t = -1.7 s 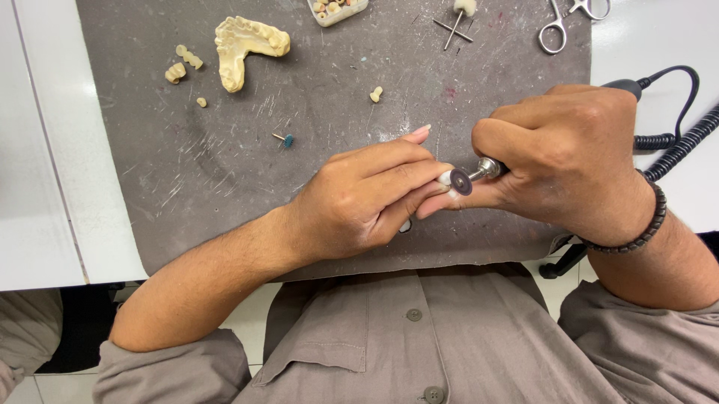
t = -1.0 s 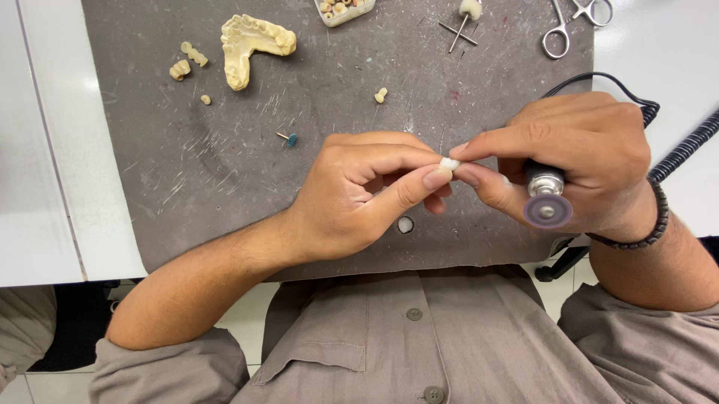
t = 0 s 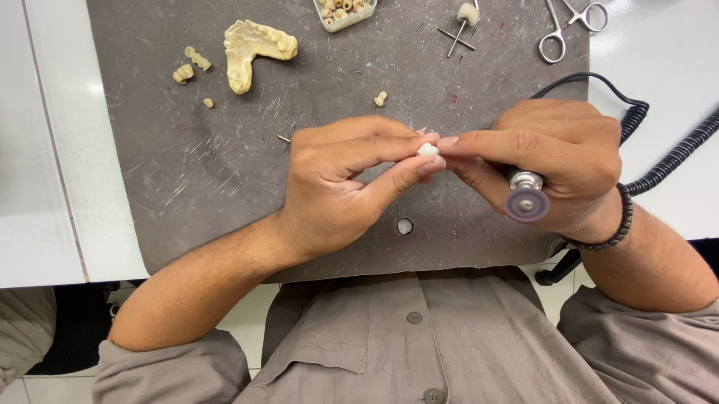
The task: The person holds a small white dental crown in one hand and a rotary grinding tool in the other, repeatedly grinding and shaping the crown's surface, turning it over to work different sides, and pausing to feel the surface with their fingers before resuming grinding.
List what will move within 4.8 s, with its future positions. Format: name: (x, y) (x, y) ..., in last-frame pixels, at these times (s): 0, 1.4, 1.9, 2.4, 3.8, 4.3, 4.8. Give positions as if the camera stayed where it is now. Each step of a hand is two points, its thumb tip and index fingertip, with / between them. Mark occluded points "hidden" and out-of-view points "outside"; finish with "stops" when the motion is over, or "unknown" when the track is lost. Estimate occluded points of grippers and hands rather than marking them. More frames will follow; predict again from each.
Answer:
small white dental crown: (428, 150) (433, 151) (438, 160) (438, 165) (440, 167) (439, 164) (423, 144)
corded rotary grinding tool with disc: (526, 181) (472, 137) (476, 145) (478, 151) (477, 152) (479, 159) (494, 162)
left hand: (430, 165)/(434, 146) (434, 176)/(433, 141) (439, 186)/(438, 152) (441, 190)/(440, 156) (441, 189)/(438, 157) (442, 189)/(437, 160) (427, 150)/(420, 136)
right hand: (448, 151)/(449, 139) (411, 194)/(480, 152) (417, 201)/(489, 157) (426, 209)/(504, 164) (421, 210)/(494, 164) (427, 205)/(501, 169) (437, 151)/(432, 134)

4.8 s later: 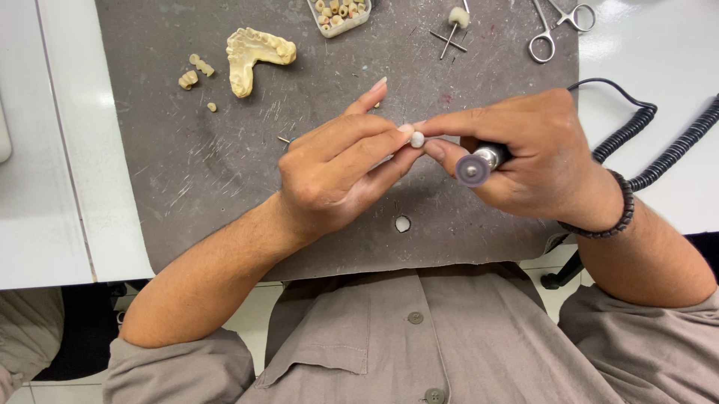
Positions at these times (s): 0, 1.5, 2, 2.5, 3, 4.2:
small white dental crown: (417, 140) (425, 136) (425, 142) (439, 171) (439, 175) (441, 177)
corded rotary grinding tool with disc: (488, 157) (506, 141) (504, 141) (482, 161) stops
left hand: (421, 147)/(413, 132) (420, 150)/(419, 129) (418, 155)/(421, 133) (432, 184)/(433, 164) (437, 195)/(436, 166) (435, 194)/(435, 165)
right hand: (432, 148)/(426, 131) (434, 148)/(441, 121) (430, 181)/(484, 140) (414, 210)/(493, 159) (420, 212)/(490, 163) (422, 212)/(490, 163)

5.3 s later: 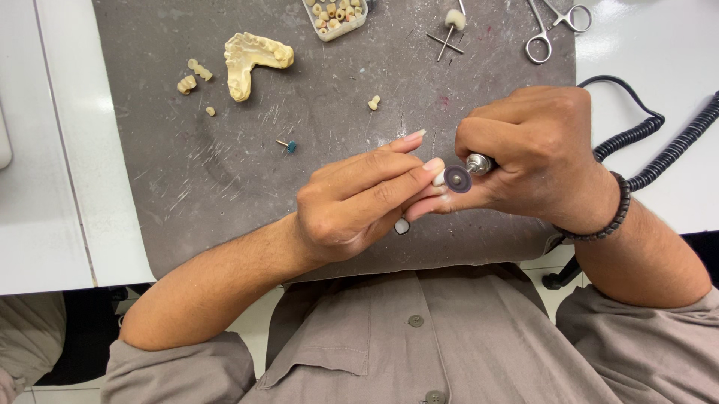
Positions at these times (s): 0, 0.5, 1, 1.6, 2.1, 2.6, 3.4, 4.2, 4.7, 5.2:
small white dental crown: (439, 177) (440, 177) (440, 182) (440, 182) (439, 184) (428, 156) (428, 161) (434, 174) stops
corded rotary grinding tool with disc: (479, 164) (480, 163) (478, 164) (482, 165) (479, 168) (524, 188) (522, 187) (481, 158) (474, 163) (475, 162)
left hand: (434, 199)/(435, 165) (436, 199)/(434, 165) (437, 203)/(434, 169) (439, 200)/(434, 170) (440, 195)/(436, 170) (410, 161)/(435, 165) (414, 166)/(442, 165) (429, 190)/(428, 167) (430, 194)/(428, 175) (432, 196)/(428, 175)
right hand: (423, 212)/(487, 163) (425, 213)/(486, 164) (425, 215)/(488, 164) (419, 224)/(485, 167) (419, 228)/(484, 167) (434, 168)/(452, 153) (429, 172)/(445, 147) (417, 210)/(495, 156) (421, 216)/(498, 164) (423, 217)/(500, 167)

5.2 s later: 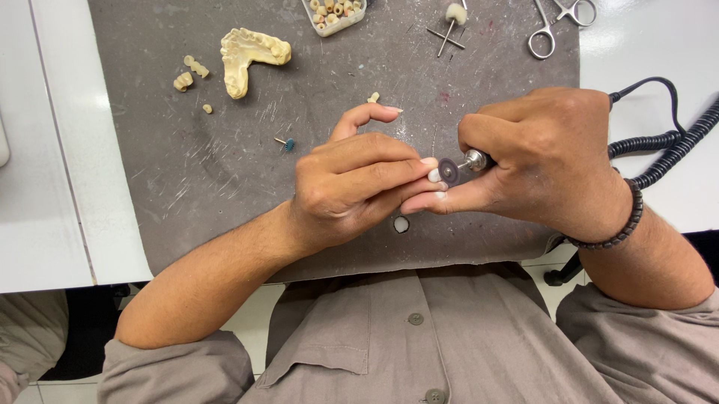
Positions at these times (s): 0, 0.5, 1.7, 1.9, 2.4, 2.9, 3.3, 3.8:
corded rotary grinding tool with disc: (475, 159) (516, 163) (483, 157) (481, 160) (476, 165) (553, 202) (538, 210) (534, 201)
left hand: (432, 194)/(428, 172) (432, 186)/(440, 163) (434, 191)/(434, 167) (435, 193)/(435, 167) (433, 189)/(429, 170) (425, 186)/(445, 178) (422, 181)/(448, 178) (421, 174)/(440, 162)
right hand: (423, 215)/(501, 164) (432, 198)/(502, 160) (421, 203)/(502, 156) (421, 202)/(505, 160) (421, 207)/(501, 165) (459, 174)/(477, 155) (448, 175)/(453, 157) (441, 163)/(452, 150)

